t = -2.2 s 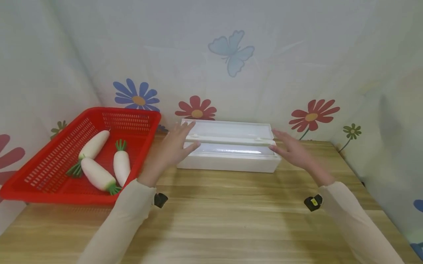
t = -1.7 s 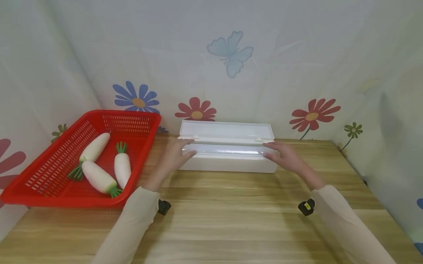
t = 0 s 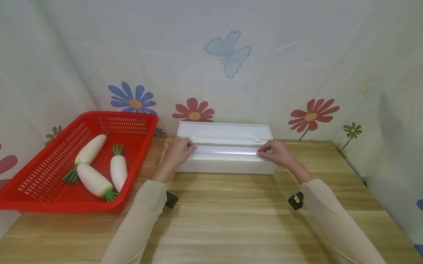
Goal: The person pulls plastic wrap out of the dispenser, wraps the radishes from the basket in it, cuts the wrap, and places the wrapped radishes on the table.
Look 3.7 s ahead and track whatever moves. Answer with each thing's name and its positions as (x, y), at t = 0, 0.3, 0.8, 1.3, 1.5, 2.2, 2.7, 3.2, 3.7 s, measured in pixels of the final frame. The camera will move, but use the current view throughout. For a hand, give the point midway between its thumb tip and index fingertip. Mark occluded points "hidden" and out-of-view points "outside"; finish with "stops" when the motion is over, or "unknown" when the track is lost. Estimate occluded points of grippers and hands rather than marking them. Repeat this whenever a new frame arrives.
clear plastic wrap sheet: (227, 152) (227, 152) (225, 151) (225, 151) (226, 150) (228, 145) (227, 141) (228, 134) (230, 127)
left hand: (193, 147) (193, 146) (188, 149) (185, 145) (185, 142) (183, 133) (182, 125) (180, 112) (178, 96)
right hand: (253, 153) (253, 152) (254, 151) (258, 151) (259, 148) (265, 141) (269, 132) (274, 119) (280, 105)

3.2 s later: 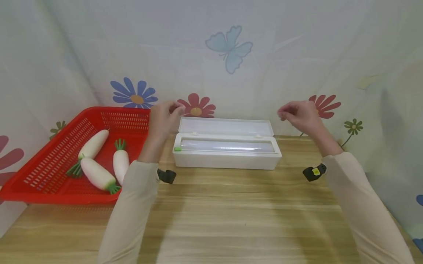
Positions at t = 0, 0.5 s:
left hand: (181, 107) (179, 92)
right hand: (274, 115) (280, 101)

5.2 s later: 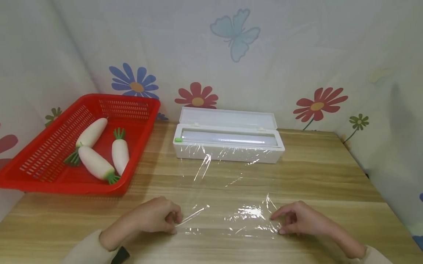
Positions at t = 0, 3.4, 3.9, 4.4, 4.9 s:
white radish with green top: (120, 153) (127, 149) (130, 150) (131, 141) (126, 134)
left hand: (175, 226) (124, 164) (123, 166) (124, 162) (118, 145)

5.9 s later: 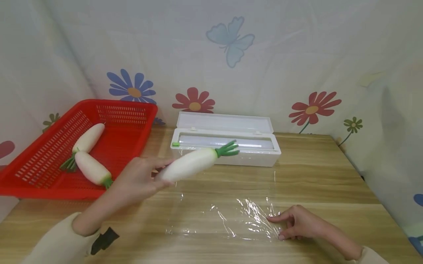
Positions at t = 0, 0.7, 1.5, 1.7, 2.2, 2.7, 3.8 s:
white radish with green top: (192, 164) (228, 191) (228, 195) (227, 195) (227, 195) (226, 200) (224, 197)
left hand: (172, 171) (207, 191) (208, 193) (208, 194) (208, 194) (200, 190) (170, 230)
right hand: (267, 226) (267, 226) (267, 226) (267, 226) (267, 226) (267, 225) (273, 235)

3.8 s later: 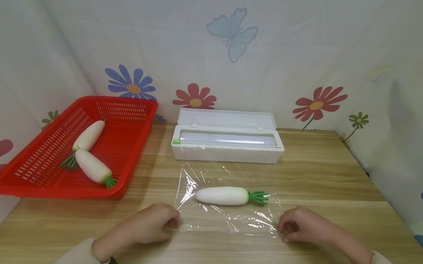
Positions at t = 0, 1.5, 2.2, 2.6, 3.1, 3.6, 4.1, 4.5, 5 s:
white radish with green top: (226, 196) (226, 196) (224, 184) (224, 182) (225, 181) (220, 183) stops
clear plastic wrap sheet: (227, 194) (227, 183) (227, 172) (228, 169) (229, 168) (228, 168) (226, 167) (216, 169) (216, 169)
left hand: (171, 229) (174, 203) (179, 164) (182, 159) (184, 158) (181, 158) (175, 150) (169, 142) (173, 139)
right hand: (276, 234) (279, 210) (271, 168) (268, 162) (267, 162) (267, 160) (268, 149) (229, 138) (181, 135)

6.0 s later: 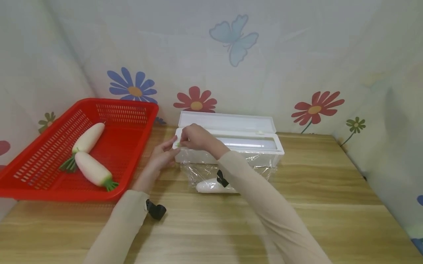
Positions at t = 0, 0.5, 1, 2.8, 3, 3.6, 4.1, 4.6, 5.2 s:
clear plastic wrap sheet: (215, 170) (215, 170) (215, 170) (215, 170) (215, 170) (215, 170) (215, 170) (234, 174) (236, 174)
green cutter slider: (180, 144) (187, 144) (191, 146) hidden (258, 149) (280, 150) stops
left hand: (175, 142) (176, 140) (178, 140) (182, 139) (180, 139) (180, 139) (176, 142) (188, 154) (180, 156)
right hand: (179, 144) (184, 145) (189, 145) unknown

